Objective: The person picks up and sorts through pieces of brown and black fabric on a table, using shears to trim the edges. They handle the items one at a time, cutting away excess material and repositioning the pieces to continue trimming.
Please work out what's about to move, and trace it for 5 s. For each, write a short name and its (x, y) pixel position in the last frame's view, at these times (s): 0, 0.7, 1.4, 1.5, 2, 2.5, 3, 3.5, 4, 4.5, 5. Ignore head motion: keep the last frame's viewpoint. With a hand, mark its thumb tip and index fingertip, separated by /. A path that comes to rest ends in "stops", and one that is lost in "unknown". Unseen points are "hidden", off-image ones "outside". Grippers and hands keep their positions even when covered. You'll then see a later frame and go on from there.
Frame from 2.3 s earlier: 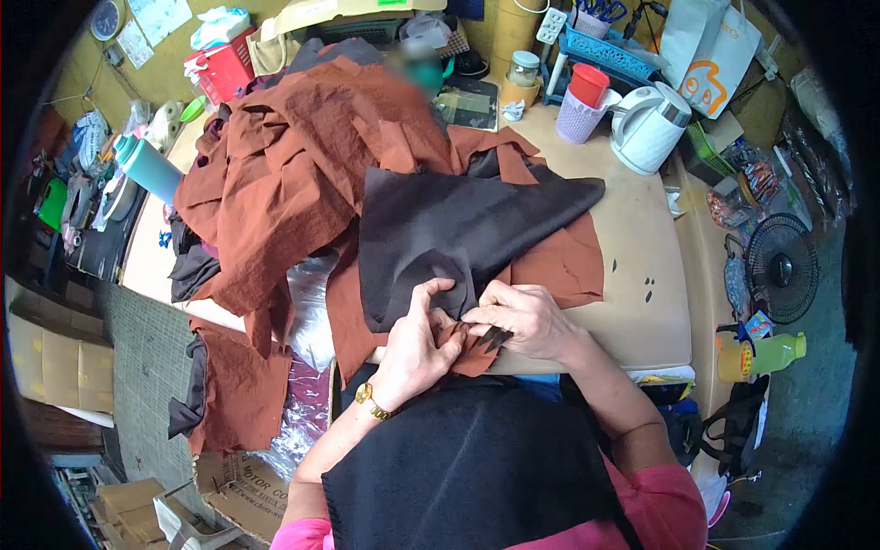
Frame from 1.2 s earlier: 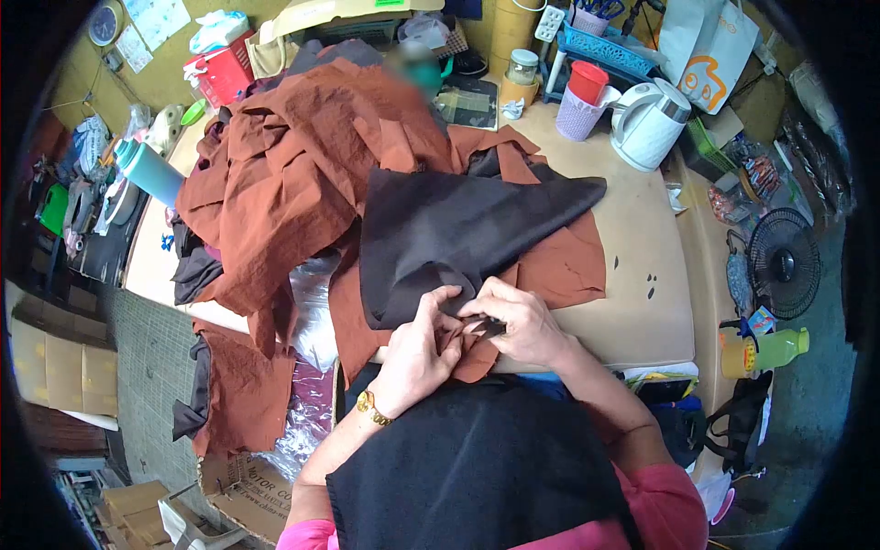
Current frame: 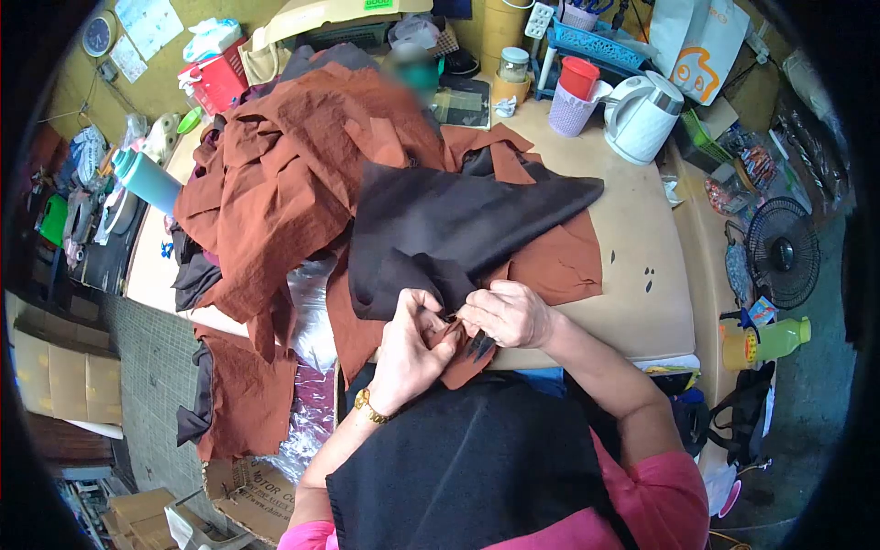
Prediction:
black thread snips: (481, 342) (492, 346) (537, 238) (544, 240) (510, 296) (535, 323) (512, 345) (518, 311) (509, 314) (507, 313) (544, 311)
brown fabric piece with black lining: (465, 236) (466, 238) (479, 235) (480, 232) (481, 231) (482, 229) (483, 233) (481, 234) (482, 233) (481, 234) (481, 240)
left hand: (452, 328)/(433, 300) (467, 340)/(467, 326) (466, 338)/(481, 317) (471, 335)/(480, 300) (484, 313)/(488, 302) (488, 327)/(493, 304) (478, 320)/(484, 289) (481, 324)/(485, 298) (486, 325)/(486, 283) (486, 329)/(489, 285) (473, 351)/(483, 316)
right hand: (473, 322)/(465, 309) (482, 330)/(477, 320) (523, 235)/(530, 230) (517, 242)/(525, 238) (489, 297)/(490, 298) (519, 321)/(529, 297) (494, 328)/(490, 315) (513, 317)/(519, 294) (521, 319)/(520, 303) (517, 320)/(516, 306) (532, 309)/(542, 291)

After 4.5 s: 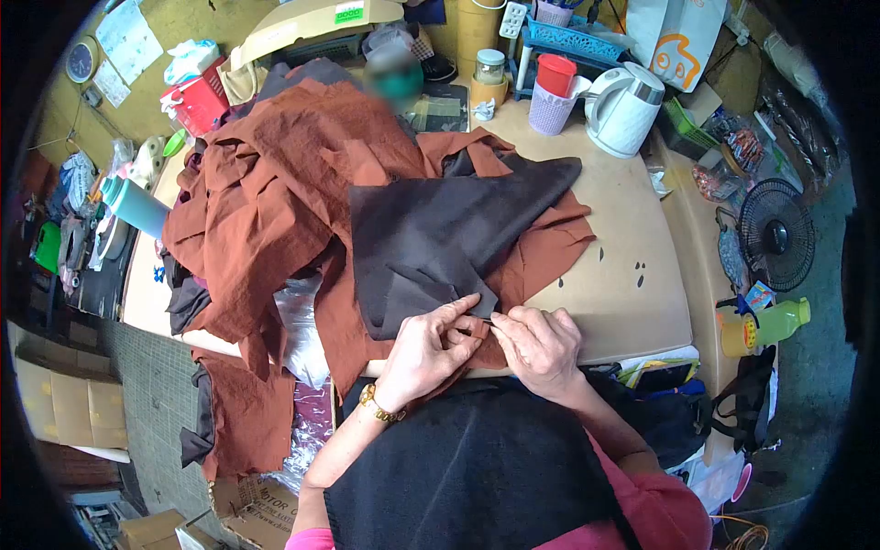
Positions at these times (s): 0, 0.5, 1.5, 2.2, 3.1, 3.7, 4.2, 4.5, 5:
black thread snips: (491, 322) (528, 317) (526, 192) (541, 216) (591, 173) (586, 151) (496, 146) (507, 165) (522, 276)
brown fabric piece with black lining: (461, 243) (460, 250) (463, 276) (440, 242) (462, 288) (450, 286) (424, 271) (421, 260) (396, 260)
left hand: (471, 339)/(472, 294) (459, 362)/(468, 326) (380, 307)/(378, 291) (482, 275)/(459, 248) (479, 252)/(476, 233) (481, 262)/(480, 251) (477, 299)/(455, 287) (471, 299)/(467, 253) (463, 300)/(450, 223)
right hand: (502, 327)/(499, 314) (516, 316)/(525, 298) (509, 200)/(518, 207) (516, 236)/(505, 187) (538, 191)/(561, 174) (528, 131)/(530, 137) (458, 143)/(455, 154) (463, 147)/(470, 153) (478, 271)/(470, 264)

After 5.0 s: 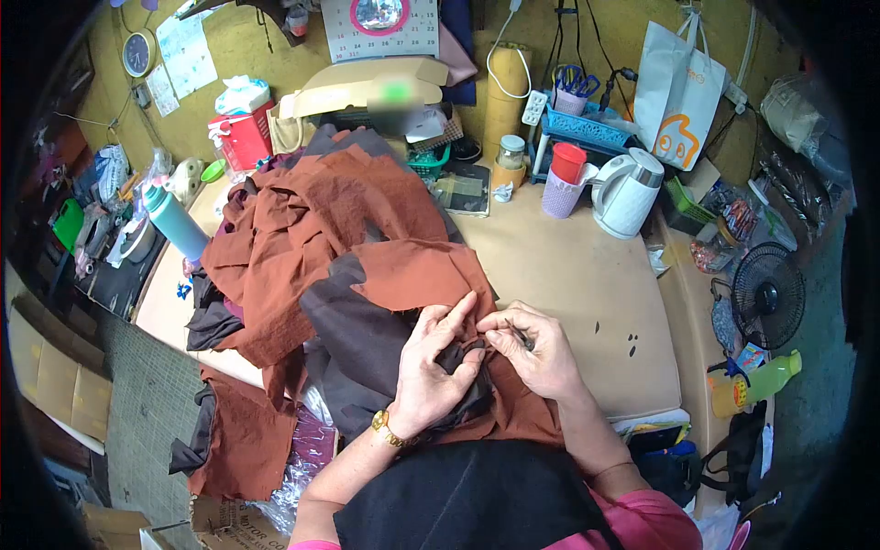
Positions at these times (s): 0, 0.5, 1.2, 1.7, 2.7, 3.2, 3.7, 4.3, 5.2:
black thread snips: (523, 337) (512, 331) (501, 345) (492, 343) (512, 329) (497, 331) (501, 326) (477, 351) (475, 352)
brown fabric piece with black lining: (426, 316) (423, 322) (433, 349) (444, 362) (436, 338) (424, 345) (415, 336) (415, 339) (420, 343)
left hand: (475, 352)/(472, 292) (476, 351)/(480, 295) (466, 315)/(476, 278) (451, 306)/(458, 297) (461, 357)/(444, 379) (467, 358)/(471, 355) (459, 364)/(463, 339) (462, 365)/(466, 331) (468, 365)/(472, 329)
right hand: (489, 331)/(483, 325) (474, 334)/(486, 325) (465, 341)/(474, 337) (470, 333)/(480, 335) (481, 315)/(491, 329) (469, 323)/(479, 332) (482, 331)/(492, 302) (486, 352)/(480, 339) (491, 350)/(483, 343)

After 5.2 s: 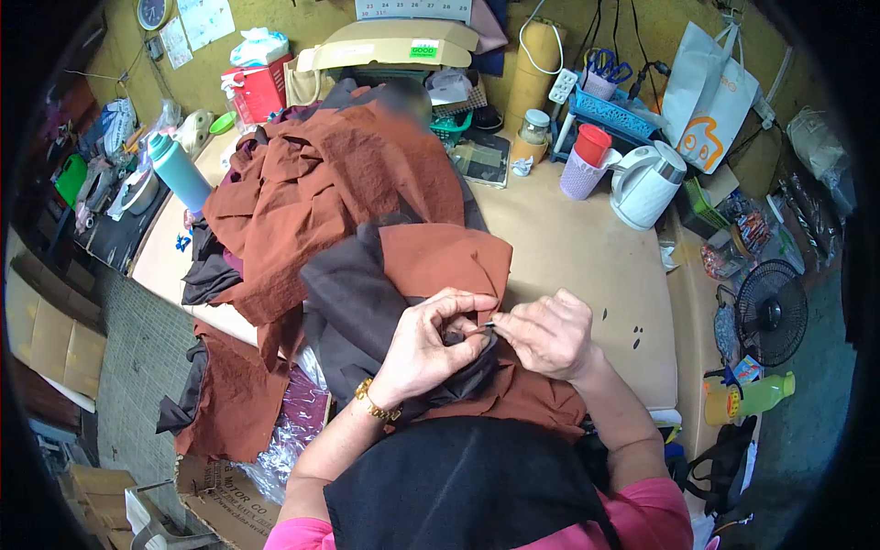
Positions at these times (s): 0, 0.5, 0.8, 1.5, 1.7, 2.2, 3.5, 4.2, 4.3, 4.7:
black thread snips: (491, 324) (573, 297) (561, 289) (533, 271) (638, 196) (551, 264) (523, 195) (451, 266) (457, 273) (481, 298)
brown fabric piece with black lining: (433, 309) (455, 290) (608, 291) (427, 288) (460, 268) (455, 288) (455, 306) (418, 317) (421, 309) (402, 293)
left hand: (481, 338)/(490, 300) (445, 140)/(441, 105) (483, 110)/(468, 76) (343, 240)/(344, 237) (339, 278)/(333, 271) (456, 367)/(447, 301) (421, 211)/(439, 188) (402, 281)/(384, 277) (433, 304)/(412, 287) (423, 314)/(420, 305)
right hand: (507, 324)/(501, 315) (553, 292)/(554, 290) (655, 136)/(637, 127) (508, 268)/(512, 260) (611, 185)/(600, 172) (535, 255)/(533, 259) (498, 216)/(483, 201) (418, 269)/(427, 263) (421, 273)/(426, 268) (448, 303)/(454, 286)

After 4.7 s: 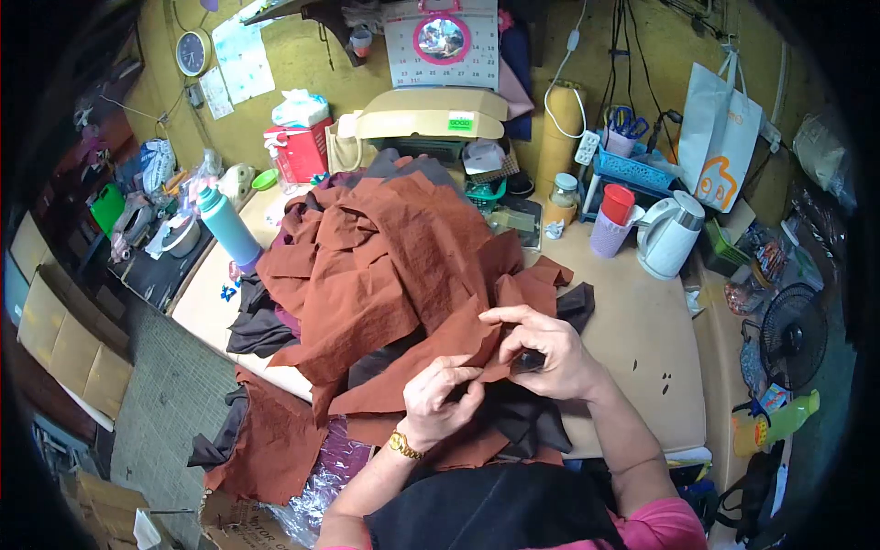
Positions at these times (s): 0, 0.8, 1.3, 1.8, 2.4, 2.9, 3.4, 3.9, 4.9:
black thread snips: (528, 360) (525, 250) (611, 213) (628, 337) (572, 160) (561, 215) (566, 256) (568, 263) (584, 261)
brown fabric piece with black lining: (461, 357) (469, 345) (443, 334) (478, 364) (439, 296) (437, 328) (442, 338) (432, 353) (442, 356)
left hand: (477, 375)/(475, 367) (430, 298)/(421, 294) (356, 331)/(345, 324) (389, 390)/(395, 374) (321, 222)/(317, 238) (326, 287)/(325, 284) (346, 323)/(329, 305) (353, 334)/(342, 310) (367, 344)/(356, 322)
right hand: (501, 365)/(506, 351) (497, 245)/(500, 235) (567, 210)/(570, 206) (601, 348)/(603, 342) (536, 161)/(553, 164) (532, 225)/(549, 229) (537, 272)/(543, 257) (547, 271)/(548, 266) (564, 265)/(567, 262)

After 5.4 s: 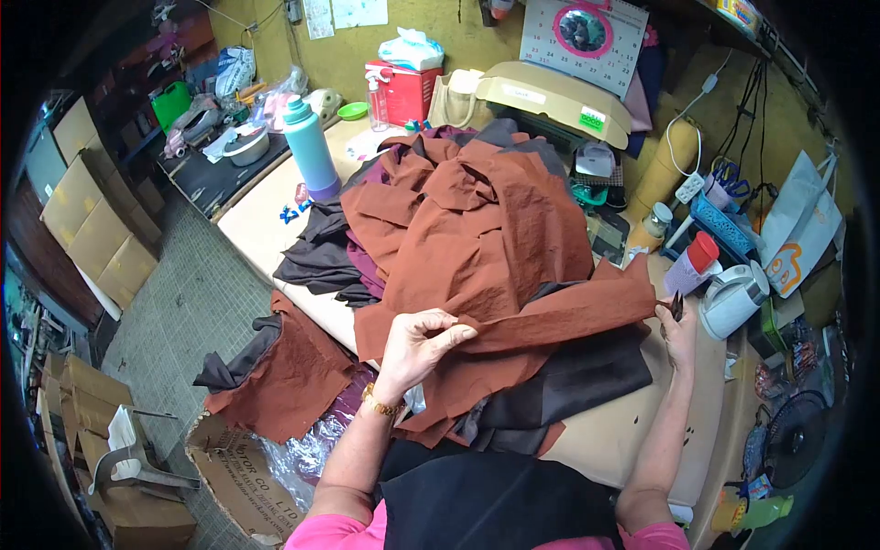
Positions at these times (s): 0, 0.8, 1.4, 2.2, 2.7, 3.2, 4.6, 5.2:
black thread snips: (675, 307) (668, 274) (201, 187) (264, 321) (298, 371) (544, 238) (755, 274) (725, 253)
brown fabric piece with black lining: (523, 351) (488, 355) (181, 300) (275, 376) (275, 368) stops
brown fabric piece with black lining: (488, 227) (488, 227) (488, 227) (488, 227) (488, 227) (501, 274) (619, 277) (579, 284)
left hand: (468, 338)/(468, 324) (391, 341)/(384, 335) (84, 408)/(84, 381) (280, 440)/(272, 435) (281, 366)/(264, 352) (493, 209)/(490, 203) (636, 93)/(647, 96) (485, 422)/(480, 411)
right hand: (658, 304)/(660, 303) (648, 270)/(646, 263) (180, 188)/(179, 201) (333, 362)/(330, 359) (296, 367)/(291, 366) (523, 232)/(528, 234) (757, 250)/(746, 243) (706, 241)/(698, 252)

